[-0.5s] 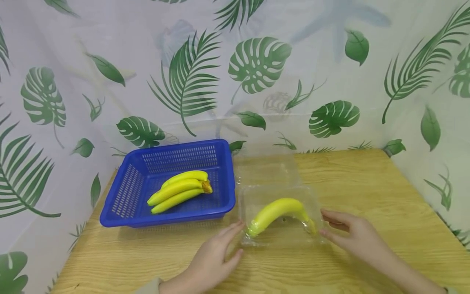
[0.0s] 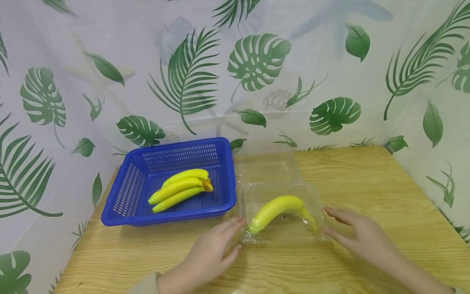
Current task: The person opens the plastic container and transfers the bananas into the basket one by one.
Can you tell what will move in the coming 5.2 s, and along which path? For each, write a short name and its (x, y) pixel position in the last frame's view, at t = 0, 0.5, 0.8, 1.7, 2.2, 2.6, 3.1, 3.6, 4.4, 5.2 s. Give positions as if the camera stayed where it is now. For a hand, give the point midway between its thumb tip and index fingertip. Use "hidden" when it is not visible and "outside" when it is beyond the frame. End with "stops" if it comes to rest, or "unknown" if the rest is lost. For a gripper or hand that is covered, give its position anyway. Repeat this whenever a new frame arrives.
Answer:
left hand: (249, 225) (258, 225) (256, 224) (256, 223) (256, 221) (256, 220) (257, 219) stops

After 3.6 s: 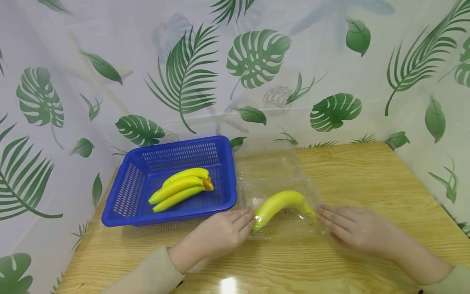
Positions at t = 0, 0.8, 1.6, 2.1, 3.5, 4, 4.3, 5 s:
left hand: (258, 217) (259, 215) (259, 215) (260, 213) (260, 211) (263, 208) (262, 210) (262, 214)
right hand: (322, 217) (323, 218) (319, 215) (319, 214) stops

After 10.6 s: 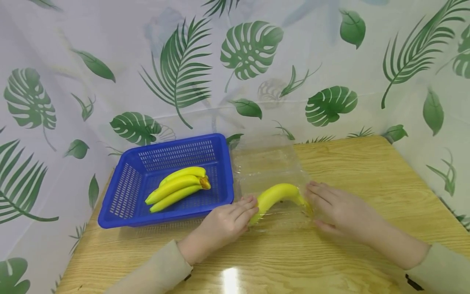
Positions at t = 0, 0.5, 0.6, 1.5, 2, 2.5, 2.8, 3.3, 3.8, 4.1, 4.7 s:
left hand: (259, 206) (261, 208) (260, 207) (257, 204) (257, 200) (254, 182) (254, 172) (251, 160) (249, 153) (248, 152) (242, 152)
right hand: (310, 200) (309, 200) (310, 199) (313, 201) (316, 192) (315, 175) (313, 162) (310, 151) (309, 143) stops

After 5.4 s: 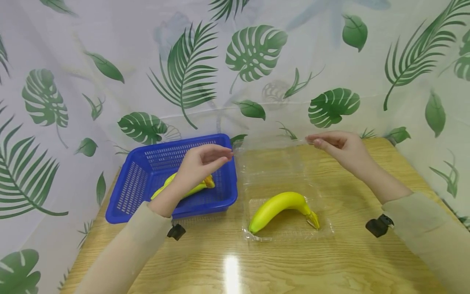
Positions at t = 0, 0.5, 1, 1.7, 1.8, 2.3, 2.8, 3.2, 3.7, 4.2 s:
left hand: (238, 156) (249, 164) (263, 174) (277, 188) (279, 189) (283, 194) (284, 199) (283, 201) (281, 198) (280, 196)

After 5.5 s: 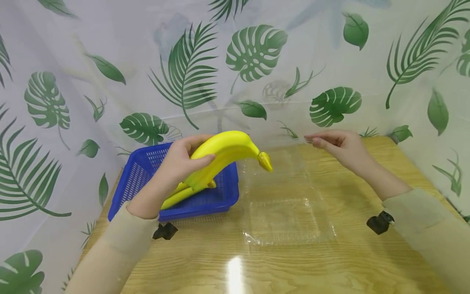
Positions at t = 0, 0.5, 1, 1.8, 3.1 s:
yellow banana bunch: (224, 153) (192, 143) (178, 149) (178, 158) (175, 172)
left hand: (226, 147) (199, 137) (187, 141) (188, 149) unknown

